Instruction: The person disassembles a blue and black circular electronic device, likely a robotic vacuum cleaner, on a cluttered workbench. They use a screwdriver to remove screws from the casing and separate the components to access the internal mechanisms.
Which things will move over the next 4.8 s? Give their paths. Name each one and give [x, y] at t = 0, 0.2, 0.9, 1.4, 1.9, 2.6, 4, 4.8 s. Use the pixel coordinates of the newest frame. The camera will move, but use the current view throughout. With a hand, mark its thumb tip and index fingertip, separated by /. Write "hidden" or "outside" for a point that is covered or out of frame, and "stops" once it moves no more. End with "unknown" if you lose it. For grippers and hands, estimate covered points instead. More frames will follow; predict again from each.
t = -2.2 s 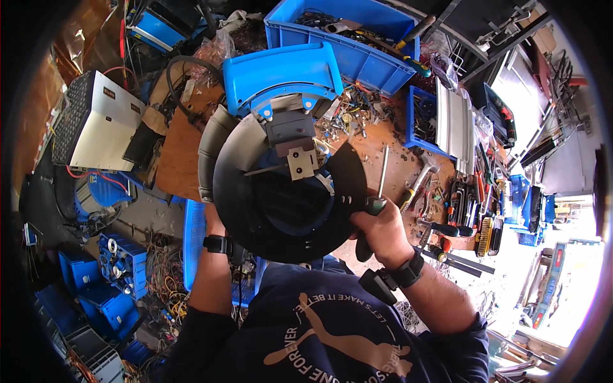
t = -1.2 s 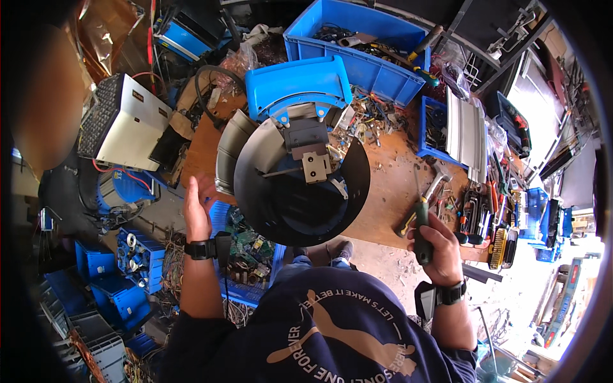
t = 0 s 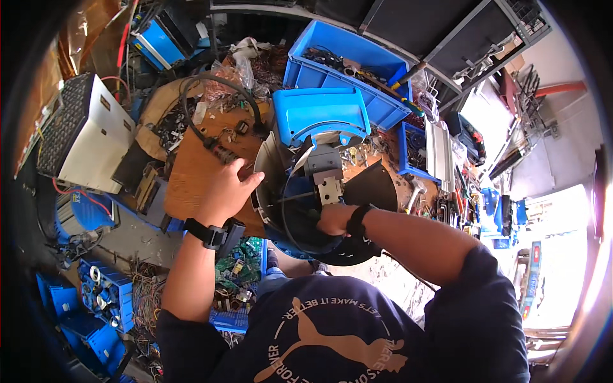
blue and black cylindrical device: [321, 177] [316, 180] [319, 178] [318, 178] [318, 178] [341, 181] [299, 185] [277, 182]
green-handled screwdriver: hidden hidden hidden hidden [356, 219] [409, 163] [387, 208] [411, 192]
left hand: [261, 173]/[244, 163] [260, 173]/[244, 156] [258, 176]/[253, 174] [264, 181]/[262, 167] [262, 177]/[252, 162] [215, 232]/[222, 241] [275, 237]/[280, 238] [239, 241]/[242, 243]
right hand: [326, 231]/[329, 232] [325, 233]/[325, 235] [303, 239]/[308, 238] [338, 234]/[338, 233] [389, 227]/[385, 212] [422, 161]/[422, 149] [408, 220]/[407, 199] [419, 201]/[421, 191]

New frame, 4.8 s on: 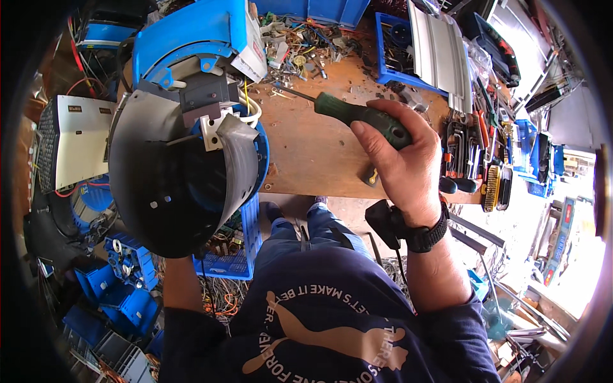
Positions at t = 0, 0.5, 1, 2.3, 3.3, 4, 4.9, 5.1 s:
blue and black cylindrical device: [192, 129] [213, 126] [238, 116] [248, 120] [251, 120] [248, 122] stops
green-handled screwdriver: [340, 110] [220, 96] [195, 123] hidden hidden hidden hidden hidden
left hand: [184, 197]/[191, 197] [218, 204]/[223, 202] [229, 196]/[237, 202] [235, 207]/[236, 210] [234, 203]/[237, 203] [234, 206]/[234, 206] [233, 205]/[235, 202] [229, 205]/[233, 202]
right hand: [355, 128]/[370, 108] [233, 95]/[249, 23] [202, 136]/[192, 110] [219, 166]/[216, 153] [215, 162]/[216, 155] [215, 172]/[211, 165] [216, 171]/[210, 165] [222, 165]/[216, 159]

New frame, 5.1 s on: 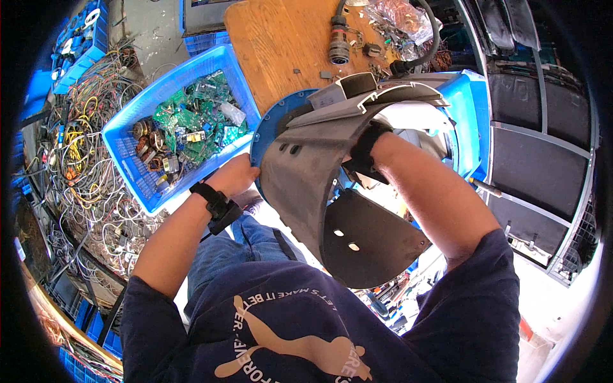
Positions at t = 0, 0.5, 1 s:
right hand: [310, 156]/[305, 138] [296, 139]/[296, 128] [299, 145]/[300, 136]

